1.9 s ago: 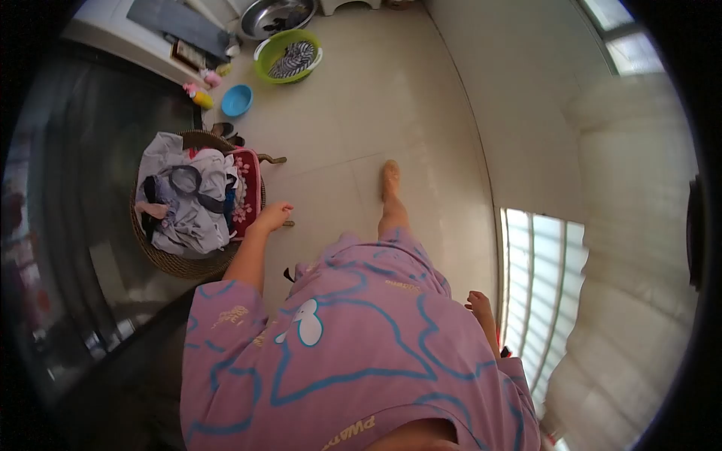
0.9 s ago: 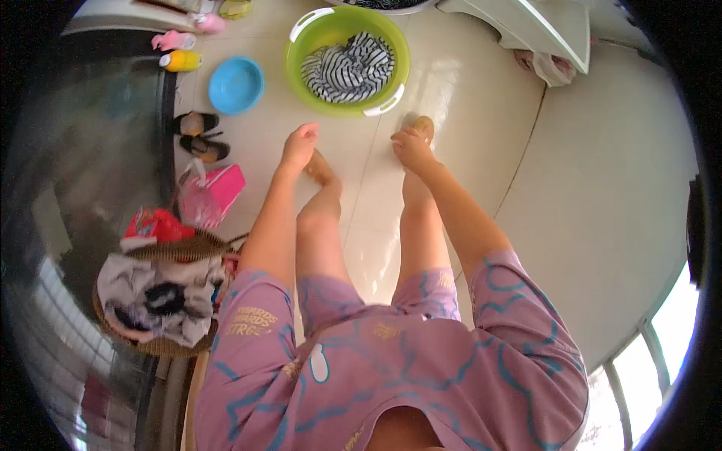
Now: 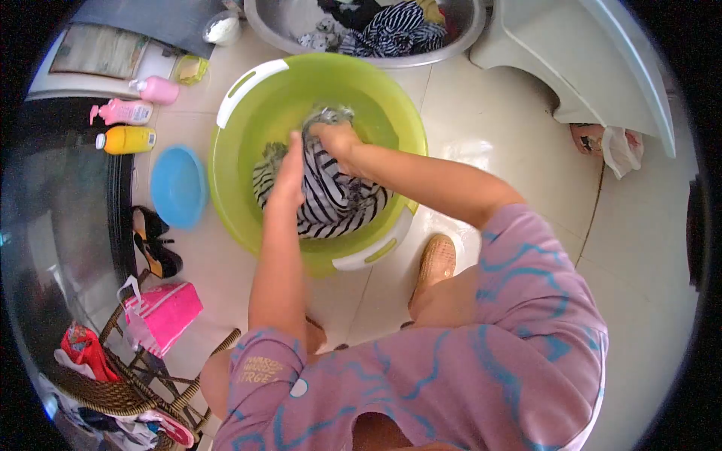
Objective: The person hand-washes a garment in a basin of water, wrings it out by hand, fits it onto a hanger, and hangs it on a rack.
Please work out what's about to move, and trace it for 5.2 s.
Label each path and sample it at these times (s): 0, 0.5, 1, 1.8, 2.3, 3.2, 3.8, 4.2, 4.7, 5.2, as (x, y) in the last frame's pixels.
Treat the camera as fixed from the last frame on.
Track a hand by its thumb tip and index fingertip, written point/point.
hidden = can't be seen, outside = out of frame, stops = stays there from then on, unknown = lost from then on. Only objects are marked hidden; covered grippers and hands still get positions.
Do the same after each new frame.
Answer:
black and white striped garment: (327, 186) (324, 180) (330, 189) (323, 193) (325, 183) (310, 158) (336, 177) (331, 182) (319, 185) (333, 179)
left hand: (295, 133)/(304, 146) (276, 142)/(296, 140) (296, 144)/(292, 142) (285, 143)/(301, 141) (295, 173)/(288, 150) (286, 155)/(274, 133) (301, 169)/(292, 157) (271, 139)/(293, 131) (280, 133)/(302, 123) (294, 162)/(287, 151)
right hand: (313, 129)/(330, 132) (302, 136)/(312, 126) (330, 167)/(313, 150) (283, 154)/(291, 137) (322, 159)/(308, 138) (266, 213)/(277, 200) (301, 154)/(307, 122) (302, 151)/(301, 138) (281, 179)/(277, 157) (327, 155)/(303, 126)

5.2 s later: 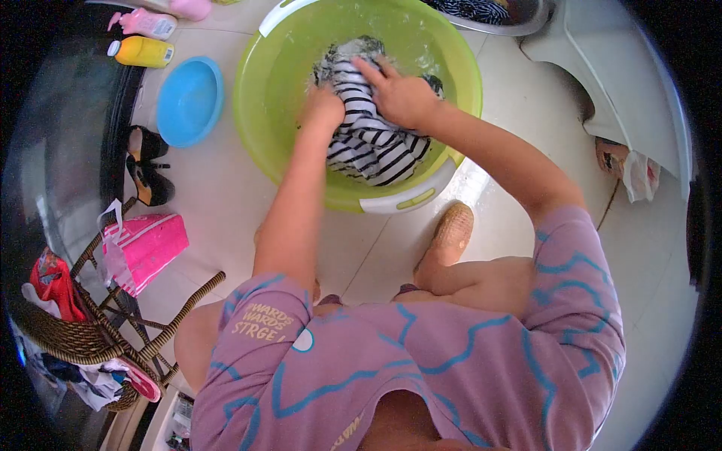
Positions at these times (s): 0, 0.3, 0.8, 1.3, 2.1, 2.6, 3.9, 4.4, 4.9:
black and white striped garment: (370, 124) (368, 124) (378, 104) (367, 115) (375, 104) (349, 123) (366, 121) (357, 125) (379, 118)
left hand: (334, 97)/(326, 86) (326, 74)/(340, 74) (333, 68)/(352, 55) (364, 128)/(324, 70) (336, 74)/(372, 78) (316, 101)/(315, 71) (369, 90)/(353, 75) (310, 74)/(300, 71) (354, 92)/(337, 97)
right hand: (378, 94)/(360, 58) (363, 82)/(360, 70) (312, 122)/(327, 108) (398, 141)/(375, 91) (338, 161)/(353, 101) (395, 123)/(383, 91) (382, 179)/(373, 169) (427, 92)/(419, 81) (469, 84)/(453, 45)

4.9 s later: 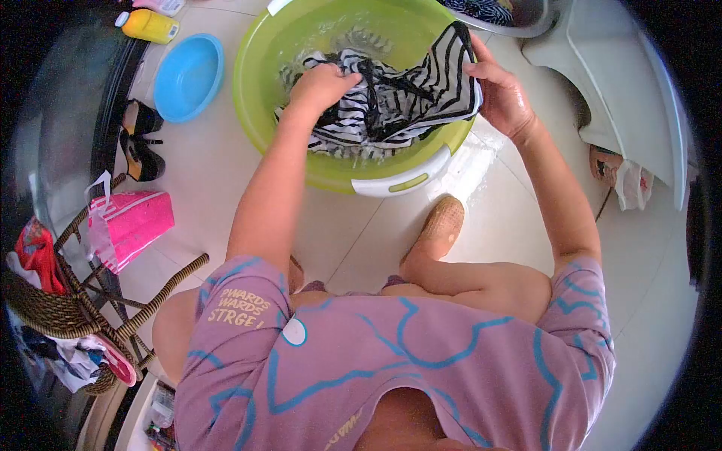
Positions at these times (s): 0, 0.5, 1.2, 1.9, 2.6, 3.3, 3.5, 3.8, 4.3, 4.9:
black and white striped garment: (378, 99) (359, 95) (357, 76) (359, 101) (364, 96) (364, 81) (365, 82) (348, 86) (335, 80) (358, 74)
left hand: (354, 74)/(336, 80) (285, 33)/(305, 29) outside (296, 45)/(298, 26) (358, 96)/(347, 56) (297, 58)/(292, 60) (295, 33)/(308, 40) (339, 66)/(344, 69) (321, 48)/(347, 41) (331, 55)/(356, 56)
right hand: (470, 68)/(456, 33) (423, 55)/(424, 45) (422, 27)/(394, 39) (386, 128)/(371, 120) (388, 90)/(406, 71) (426, 22)/(412, 8) (405, 10)/(397, 9) (350, 83)/(356, 51) (305, 68)/(314, 54) (361, 83)/(362, 52)

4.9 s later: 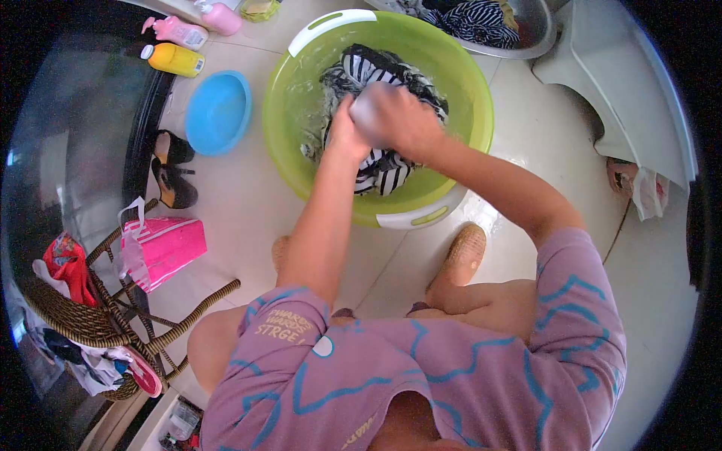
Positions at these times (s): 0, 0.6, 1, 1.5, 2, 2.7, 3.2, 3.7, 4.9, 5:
black and white striped garment: (378, 113) (383, 115) (384, 120) (385, 115) (400, 111) (386, 120) (389, 122) (383, 110) (366, 115) (364, 114)
left hand: (351, 95)/(375, 95) (327, 81)/(371, 66) (357, 80)/(381, 79) (369, 95)/(385, 94) (361, 90)/(373, 101) (367, 95)/(381, 96) (364, 83)/(388, 82) (377, 93)/(391, 104) (290, 74)/(302, 55) (277, 75)/(287, 59)
right hand: (381, 122)/(380, 92) (348, 113)/(347, 75) (364, 93)/(374, 93) (383, 121)/(380, 98) (356, 125)/(363, 100) (385, 119)/(388, 109) (352, 113)/(359, 101) (384, 139)/(381, 125) (387, 69)/(391, 46) (386, 61)/(394, 43)

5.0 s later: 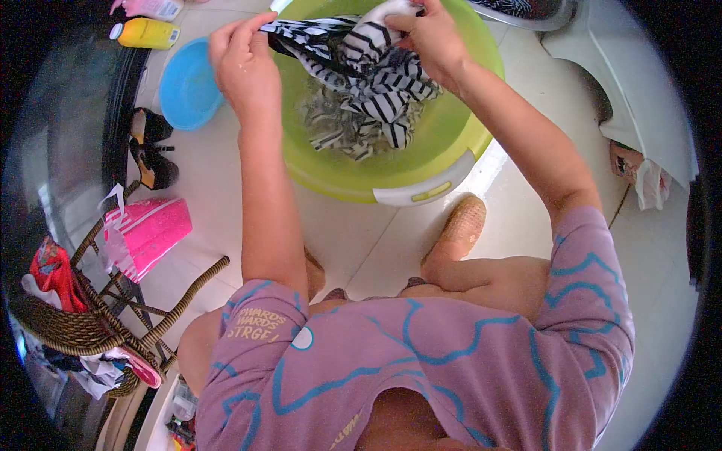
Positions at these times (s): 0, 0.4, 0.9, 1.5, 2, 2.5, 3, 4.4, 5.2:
black and white striped garment: (361, 77) (367, 75) (384, 77) (378, 82) (351, 71) (341, 76) (380, 80) (381, 43) (375, 81)
left hand: (257, 35)/(269, 17) (283, 41)/(260, 28) (324, 42)/(311, 42) outside outside (234, 14)/(236, 9) (321, 85)/(323, 82) (175, 31)/(163, 7) (356, 88)/(352, 73)
right hand: (388, 18)/outside (425, 16)/(432, 10) (464, 28)/(468, 23) (346, 49)/(344, 28) (404, 27)/(391, 23) (399, 28)/(391, 32) outside unknown

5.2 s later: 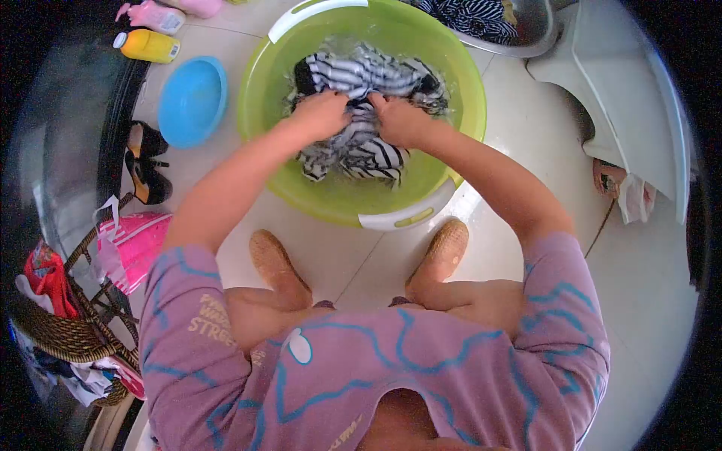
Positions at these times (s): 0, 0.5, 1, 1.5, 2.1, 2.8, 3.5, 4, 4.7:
black and white striped garment: (363, 110) (355, 115) (315, 99) (347, 108) (353, 120) (303, 138) (349, 109) (312, 120) (342, 112)
left hand: (346, 116)/(342, 101) (328, 95)/(342, 78) unknown
right hand: (379, 128)/(371, 97) (384, 124)/(385, 103) outside (405, 69)/(407, 52) (363, 114)/(356, 96) unknown

